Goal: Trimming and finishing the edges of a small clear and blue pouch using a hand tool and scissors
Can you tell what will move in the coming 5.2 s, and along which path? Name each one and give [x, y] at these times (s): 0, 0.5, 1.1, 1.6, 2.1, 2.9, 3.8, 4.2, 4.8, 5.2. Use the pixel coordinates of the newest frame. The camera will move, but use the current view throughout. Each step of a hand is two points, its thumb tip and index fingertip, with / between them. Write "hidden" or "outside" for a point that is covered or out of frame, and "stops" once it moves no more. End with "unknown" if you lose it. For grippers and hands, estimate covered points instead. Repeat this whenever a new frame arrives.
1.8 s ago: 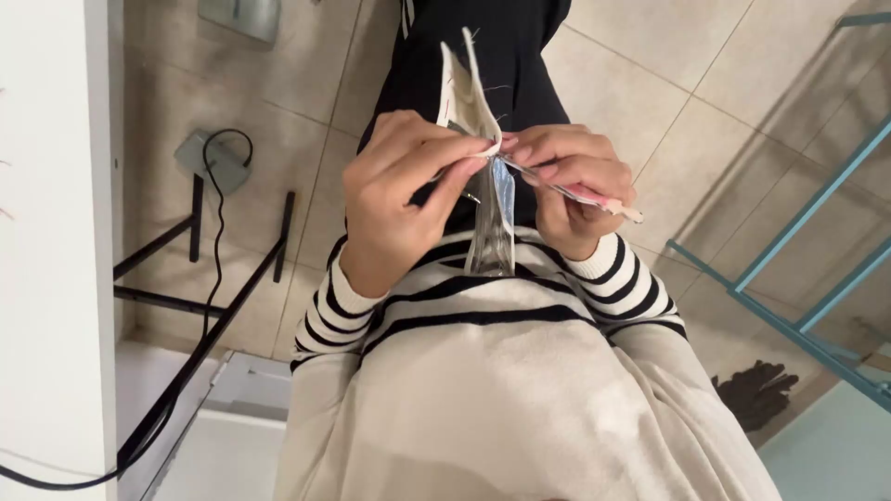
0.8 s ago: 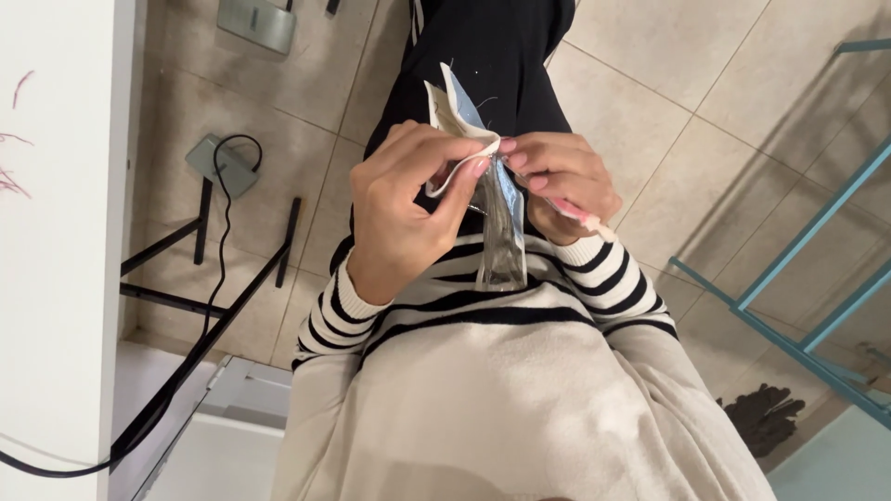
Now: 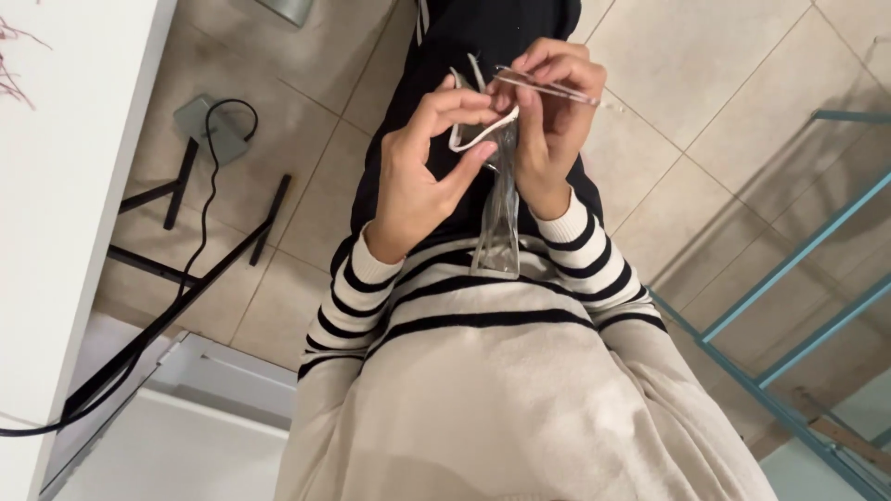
clear and blue pouch with white trim: [498, 167] [470, 197] [460, 276] [482, 259] [487, 248] [506, 215] [447, 195] [451, 176] [468, 171] [468, 172]
pink-handled metal tweezers: [557, 90] [528, 96] [513, 257] [512, 238] [512, 204] [532, 146] hidden hidden hidden hidden
left hand: [499, 140]/[483, 102] [443, 146]/[459, 143] [432, 219]/[440, 217] [450, 200]/[459, 204] [464, 175]/[471, 192] [485, 130]/[492, 142] [393, 125]/[408, 120] [387, 123]/[405, 101] [411, 122]/[425, 86] [412, 122]/[422, 94]
right hand: [528, 80]/[545, 77] [497, 91]/[515, 87] [480, 242]/[484, 234] [483, 226]/[490, 226] [490, 182]/[498, 194] [511, 125]/[527, 137] unknown

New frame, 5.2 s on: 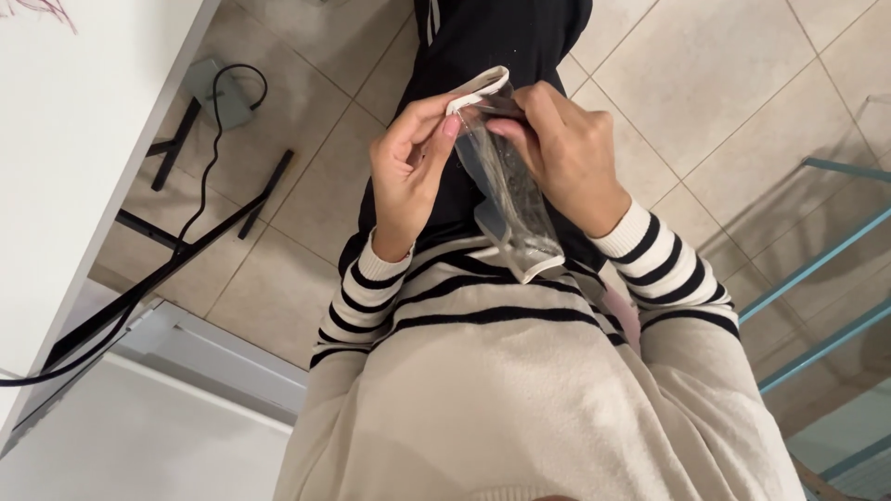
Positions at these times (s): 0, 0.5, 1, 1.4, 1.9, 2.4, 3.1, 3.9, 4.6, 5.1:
clear and blue pouch with white trim: [504, 178] [502, 177] [503, 178] [504, 181] [505, 181] [510, 178] [511, 180] [512, 148] [498, 144] [497, 126]
dark thread snips: [507, 106] [503, 110] [504, 112] [505, 115] [506, 114] [513, 114] [511, 115] [519, 151] [522, 117] [515, 95]
left hand: [457, 121]/[469, 95] [455, 122]/[468, 95] [457, 122]/[473, 99] [459, 123]/[474, 104] [460, 125]/[476, 105] [468, 125]/[480, 99] [470, 126]/[483, 100] [495, 129]/[503, 106] [490, 113]/[494, 116] [484, 93]/[488, 96]
right hand: [490, 122]/[519, 111] [489, 123]/[516, 110] [491, 124]/[518, 112] [494, 128]/[517, 112] [494, 125]/[517, 112] [500, 128]/[524, 113] [498, 128]/[523, 113] [505, 184]/[531, 171] [511, 124]/[535, 116] [504, 105]/[526, 96]

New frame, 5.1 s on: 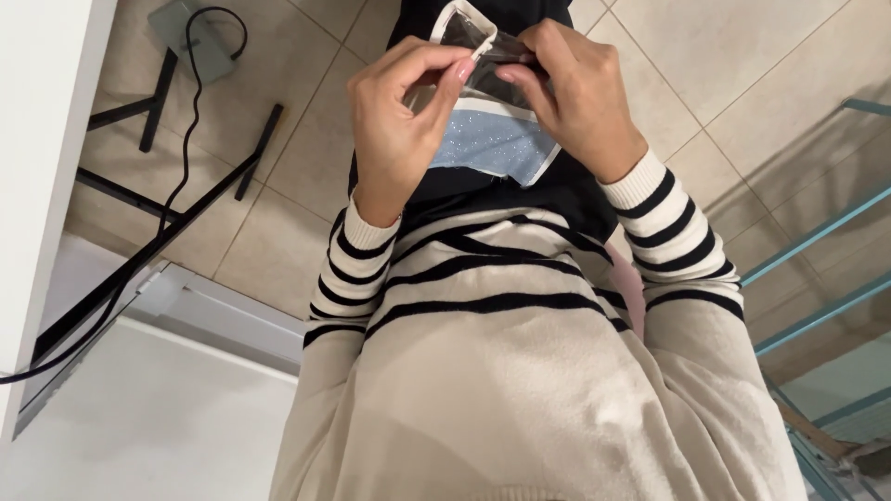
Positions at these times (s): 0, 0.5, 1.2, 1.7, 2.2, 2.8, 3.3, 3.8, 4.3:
clear and blue pouch with white trim: [487, 100] [502, 49] [497, 58] [501, 54] [504, 56] [507, 55] [508, 57] [505, 59] [511, 44]
dark thread snips: [512, 54] [504, 38] [494, 16] [494, 10] [493, 9] [487, 31] [481, 28] [482, 25] [459, 61]
left hand: [471, 61]/[477, 63] [458, 37]/[453, 27] [445, 16]/outside [446, 16]/outside [450, 21]/[464, 1] [447, 37]/[447, 8] [442, 35]/[436, 2] [443, 37]/[436, 9] [422, 65]/[419, 36]
right hand: [498, 67]/[525, 55] outside [485, 25]/[511, 17] [485, 21]/[510, 15] [486, 21]/[510, 19] [477, 47]/[499, 32] [472, 45]/[493, 32] [473, 37]/[494, 21] [456, 74]/[474, 61]

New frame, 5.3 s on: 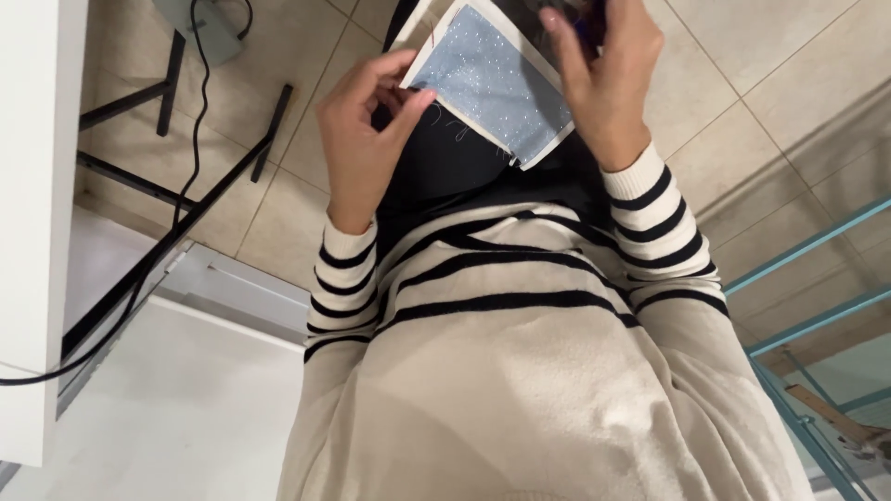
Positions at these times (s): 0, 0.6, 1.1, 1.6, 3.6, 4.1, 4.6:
dark thread snips: [585, 25] [502, 139] [496, 128] [474, 111] hidden hidden hidden
left hand: [428, 87]/[414, 65] [473, 133]/[462, 115] [443, 122]/[439, 117] [440, 110]/[438, 111] unknown
right hand: [546, 7]/[579, 14] [501, 155]/[521, 144] [495, 141]/[512, 136] [473, 128]/[494, 131] unknown

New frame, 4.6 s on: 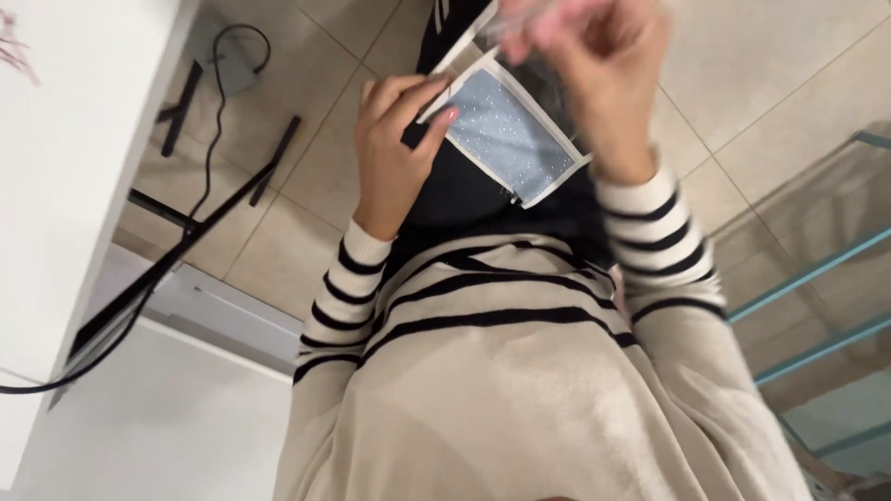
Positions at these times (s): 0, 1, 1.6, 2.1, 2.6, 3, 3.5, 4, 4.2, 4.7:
clear and blue pouch with white trim: [518, 109] [514, 121] [514, 122] [517, 122] [516, 117] [513, 118] [514, 120] [499, 143] [503, 149] [501, 122]
pink-handled metal tweezers: hidden [545, 83] [537, 97] [552, 91] [587, 105] [536, 111] [548, 105] [559, 35] hidden hidden
left hand: [456, 105]/[447, 78] [466, 98]/[467, 89] [467, 99]/[470, 91] [473, 101]/[479, 91] [454, 111]/[455, 97] [462, 112]/[472, 89] [460, 115]/[471, 92] [456, 115]/[455, 93] [456, 113]/[449, 104] [464, 103]/[465, 85]

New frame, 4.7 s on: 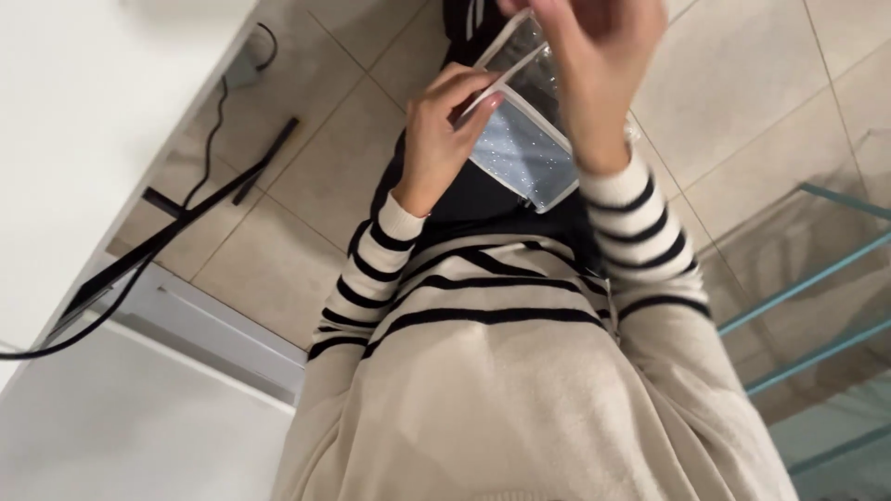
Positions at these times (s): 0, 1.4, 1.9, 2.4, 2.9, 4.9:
clear and blue pouch with white trim: [532, 117] [518, 158] [521, 144] [520, 123] [524, 127] [532, 133]
pink-handled metal tweezers: hidden hidden hidden [549, 119] [557, 110] [620, 100]
right hand: [544, 17]/outside [483, 29]/[498, 75] [507, 22]/[516, 34] [524, 100]/[532, 97] [550, 93]/[537, 91] [586, 76]/[596, 88]

